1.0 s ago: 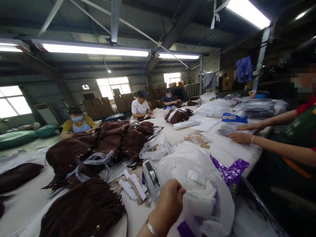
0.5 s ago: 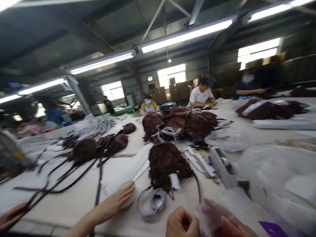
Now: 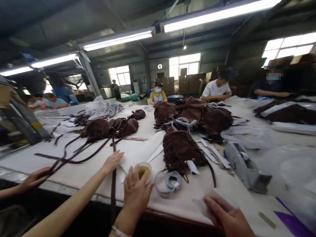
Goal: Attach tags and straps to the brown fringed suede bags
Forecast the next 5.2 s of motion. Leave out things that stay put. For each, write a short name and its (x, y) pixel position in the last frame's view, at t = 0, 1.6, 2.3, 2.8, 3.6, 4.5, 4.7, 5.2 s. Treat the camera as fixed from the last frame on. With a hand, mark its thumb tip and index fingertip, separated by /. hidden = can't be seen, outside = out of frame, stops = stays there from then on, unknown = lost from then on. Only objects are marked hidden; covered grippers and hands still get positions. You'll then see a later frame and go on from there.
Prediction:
translucent white strap sleeve: (213, 204) (209, 223) (191, 219) (196, 228) (196, 228) (201, 225) (201, 224) (198, 223)
left hand: (150, 182)/(149, 173) (209, 214)/(205, 223) (193, 212)/(194, 220) (199, 215)/(196, 226) (196, 217)/(198, 225) (201, 219)/(199, 224) (202, 218)/(199, 223) (198, 215)/(196, 219)

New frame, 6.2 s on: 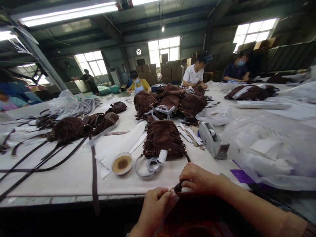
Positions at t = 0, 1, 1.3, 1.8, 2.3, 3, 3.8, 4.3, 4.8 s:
translucent white strap sleeve: (171, 199) (176, 191) (179, 188) (184, 183) (185, 181) (188, 171) (186, 170) (189, 169) (187, 166)
left hand: (173, 190)/(175, 198) (176, 182)/(178, 196) (179, 180)/(180, 194) (184, 176)/(187, 185) (180, 190)/(181, 185) (185, 183)/(182, 181) (188, 191)/(182, 182) (189, 189)/(187, 180) (184, 179)/(186, 179)
right hand: (183, 185)/(185, 188) (184, 181)/(186, 185) (182, 182)/(184, 187) (187, 177)/(187, 182) (192, 171)/(191, 175) (194, 159)/(193, 162) (186, 149)/(186, 153) (184, 154)/(185, 155) (186, 154)/(185, 156)

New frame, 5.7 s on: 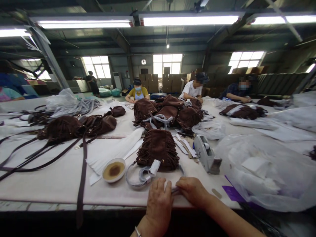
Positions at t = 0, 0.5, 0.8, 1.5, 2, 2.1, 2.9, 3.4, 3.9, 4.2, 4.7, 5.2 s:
brown fringed suede bag with straps: (159, 149) (159, 151) (159, 150) (159, 150) (158, 151) (159, 151) (160, 151) (160, 151) (163, 151) (163, 153) (163, 155) (162, 156)
translucent white strap sleeve: (175, 190) (169, 192) (170, 190) (171, 188) (168, 188) (168, 187) (170, 183) (172, 181) (173, 187) (171, 193) (167, 193) (165, 192)
left hand: (168, 195)/(171, 189) (169, 188)/(166, 193) (167, 189)/(166, 188) (166, 188)/(167, 189) (161, 187)/(164, 187) (161, 187)/(165, 184) unknown
right hand: (180, 188)/(179, 193) (176, 198)/(177, 205) unknown

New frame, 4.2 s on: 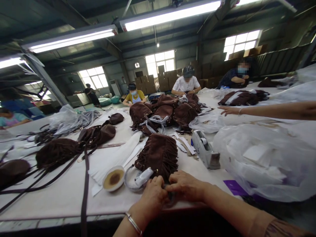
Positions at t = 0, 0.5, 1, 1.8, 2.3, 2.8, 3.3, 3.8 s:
translucent white strap sleeve: (169, 196) (166, 196) (164, 195) (161, 192) (159, 195) stops
left hand: (167, 200)/(166, 202) (161, 200)/(164, 202) (166, 204)/(165, 200) (164, 203)/(166, 203) (158, 202)/(162, 205) (160, 202)/(164, 200) stops
right hand: (176, 194)/(168, 193) (169, 198)/(171, 197) (166, 206)/(169, 198) (165, 207)/(169, 200) (169, 198)/(167, 198) (165, 206)/(166, 199) (166, 209)/(166, 200) (177, 189)/(171, 187)

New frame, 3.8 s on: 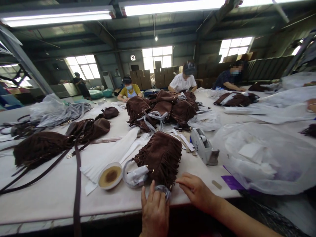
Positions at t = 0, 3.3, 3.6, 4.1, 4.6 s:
tan cardboard strip: hidden hidden hidden (187, 171) (185, 201)
left hand: (166, 199)/(168, 195) (162, 198)/(163, 194) (163, 200)/(164, 195) (162, 200)/(166, 196) (167, 187)/(167, 194)
right hand: (181, 186)/(174, 184) (201, 172)/(194, 168) (192, 167)/(189, 168) (198, 173)/(195, 174) (195, 204)/(203, 217)

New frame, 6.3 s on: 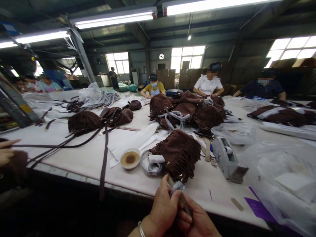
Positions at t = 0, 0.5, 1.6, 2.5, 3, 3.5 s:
translucent white strap sleeve: (177, 188) (178, 188) (174, 193) (173, 191) (173, 194) (171, 194)
tan cardboard strip: (183, 199) (181, 196) (174, 184) (175, 189) hidden hidden
left hand: (178, 190)/(168, 175) (179, 190)/(176, 194) (178, 195)/(175, 202) (175, 194)/(174, 200) (175, 195)/(172, 202) (173, 196)/(172, 203)
right hand: (182, 193)/(181, 206) (183, 193)/(183, 206) (182, 194)/(178, 197) (179, 185)/(172, 187) (177, 189)/(177, 192) (175, 199)/(178, 200)

